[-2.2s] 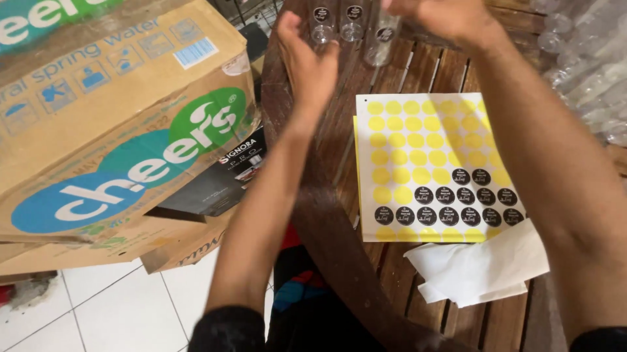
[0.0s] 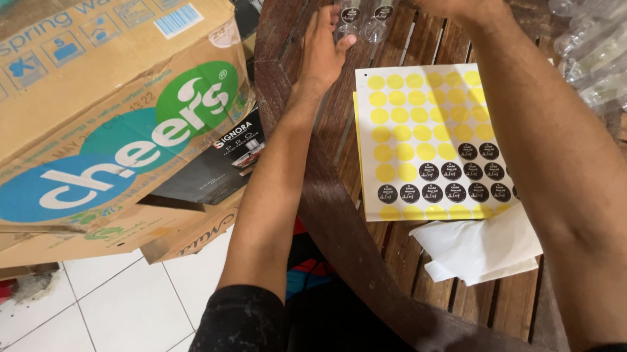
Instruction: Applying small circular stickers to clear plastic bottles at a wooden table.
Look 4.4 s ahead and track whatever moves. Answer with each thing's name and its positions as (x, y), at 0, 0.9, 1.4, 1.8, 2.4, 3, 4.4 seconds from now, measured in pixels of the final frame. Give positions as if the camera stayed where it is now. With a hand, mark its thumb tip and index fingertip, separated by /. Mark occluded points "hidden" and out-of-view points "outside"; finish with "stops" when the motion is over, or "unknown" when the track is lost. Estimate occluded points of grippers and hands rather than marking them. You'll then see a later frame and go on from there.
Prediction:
clear plastic bottle: hidden hidden hidden hidden (452, 61) (418, 53) (418, 59)
clear plastic bottle: (349, 16) (347, 17) (348, 16) (356, 5) stops
round black sticker: hidden hidden hidden hidden (449, 78) (420, 72) (423, 79)
left hand: (354, 39)/(339, 12) (353, 40)/(338, 12) (355, 41)/(339, 12) (345, 53)/(317, 7) (446, 91)/(443, 71) (418, 82)/(413, 58) (417, 87)/(411, 62)

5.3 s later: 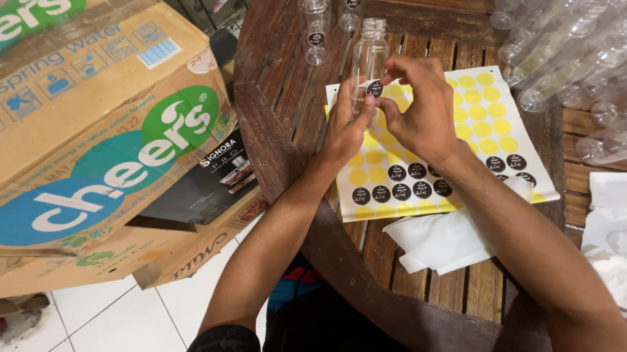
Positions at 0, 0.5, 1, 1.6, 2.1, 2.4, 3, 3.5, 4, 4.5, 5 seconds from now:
right hand: (375, 96)/(384, 67) (373, 95)/(386, 69) (382, 88)/(388, 75) (393, 85)/(397, 65) (390, 86)/(402, 68) (394, 84)/(406, 69) (395, 88)/(408, 70) (387, 81)/(382, 80) (392, 84)/(390, 85) (383, 85)/(387, 74) (393, 81)/(393, 87)

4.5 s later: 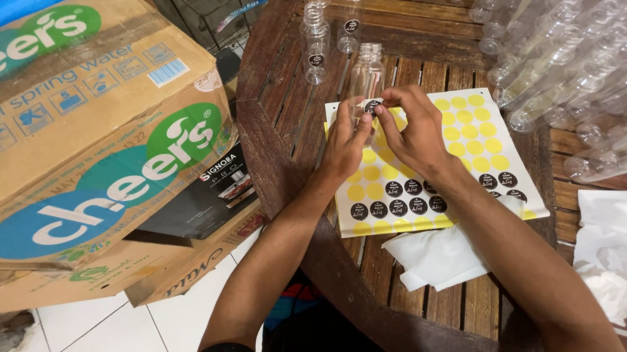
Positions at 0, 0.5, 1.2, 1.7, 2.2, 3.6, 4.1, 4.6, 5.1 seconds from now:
left hand: (368, 114)/(364, 100) (372, 116)/(369, 102) (365, 113)/(366, 101) (364, 112)/(364, 99) (365, 111)/(366, 98) (358, 113)/(366, 98) (379, 124)/(367, 101) stops
right hand: (380, 106)/(383, 96) (389, 102)/(389, 108) (388, 105)/(386, 116) (386, 106)/(387, 117) (386, 108)/(386, 116) (389, 103)/(391, 108) stops

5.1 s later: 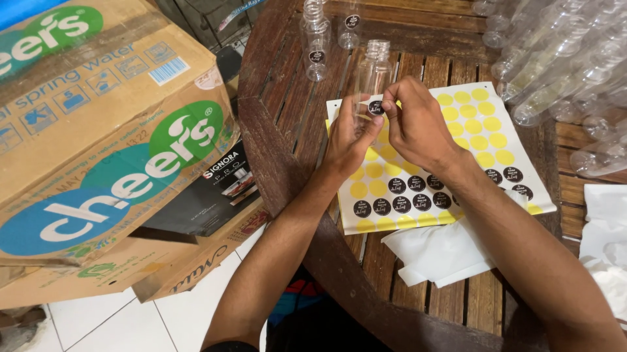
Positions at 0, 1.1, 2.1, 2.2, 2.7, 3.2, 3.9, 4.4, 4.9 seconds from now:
left hand: (380, 117)/(368, 98) (380, 117)/(368, 98) (378, 115)/(369, 99) (377, 116)/(368, 99) (373, 115)/(367, 100) (375, 114)/(370, 103) (367, 110)/(367, 102) (359, 103)/(373, 103) (361, 105)/(377, 108)
right hand: (386, 99)/(389, 104) (387, 99)/(390, 103) (388, 98)/(389, 102) (388, 98)/(390, 102) (388, 98)/(389, 101) (389, 97)/(390, 101) (396, 97)/(393, 92) (367, 110)/(386, 101) (382, 100)/(395, 103)

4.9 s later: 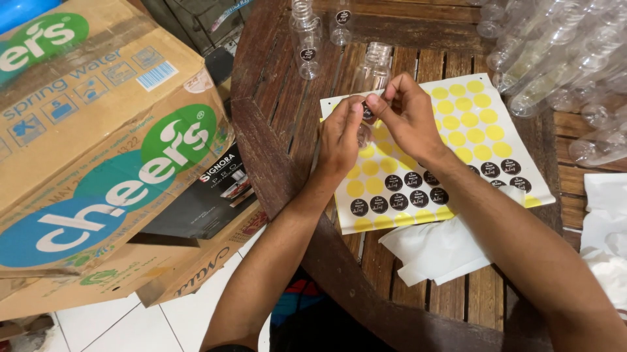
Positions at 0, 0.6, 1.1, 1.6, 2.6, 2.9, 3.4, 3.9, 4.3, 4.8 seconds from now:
clear plastic bottle: (371, 92) (360, 91) (368, 95) (357, 93) (354, 89) (354, 89) (362, 89) (368, 42) (339, 38) (340, 41)
round black sticker: (368, 110) (359, 104) (365, 109) (353, 102) (356, 99) (358, 99) (363, 103) (349, 70) (340, 48) (340, 47)
left hand: (353, 103)/(369, 105) (338, 101)/(363, 99) (348, 106)/(376, 107) (341, 103)/(373, 106) (338, 99)/(359, 97) (343, 99)/(360, 92) (345, 102)/(364, 95) (339, 101)/(338, 80) (310, 71)/(262, 61) (315, 70)/(295, 51)
right hand: (375, 97)/(388, 99) (354, 120)/(376, 95) (373, 92)/(383, 93) (391, 80)/(384, 95) (393, 73)/(389, 77) (392, 76)/(389, 80) (357, 113)/(371, 75) (362, 63)/(370, 31) (329, 54)/(346, 19) (331, 69)/(342, 39)

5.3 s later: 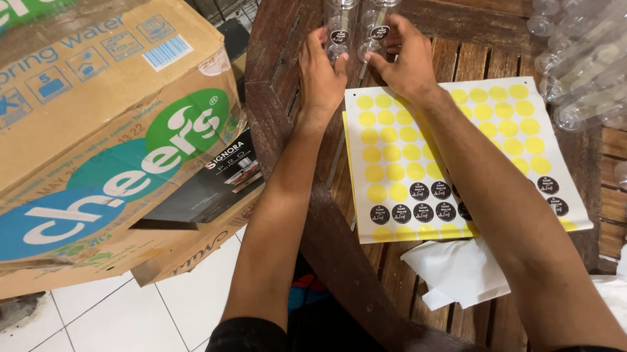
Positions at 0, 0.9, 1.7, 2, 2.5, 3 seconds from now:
left hand: (343, 55)/(326, 31) (346, 53)/(328, 33) (346, 51)/(327, 31) (347, 53)/(327, 30) (300, 20)/(295, 4) (318, 17)/outside
right hand: (364, 55)/(384, 20) (364, 54)/(381, 30) (364, 55)/(381, 21) (362, 57)/(380, 23) (410, 19)/(415, 4) (377, 24)/outside

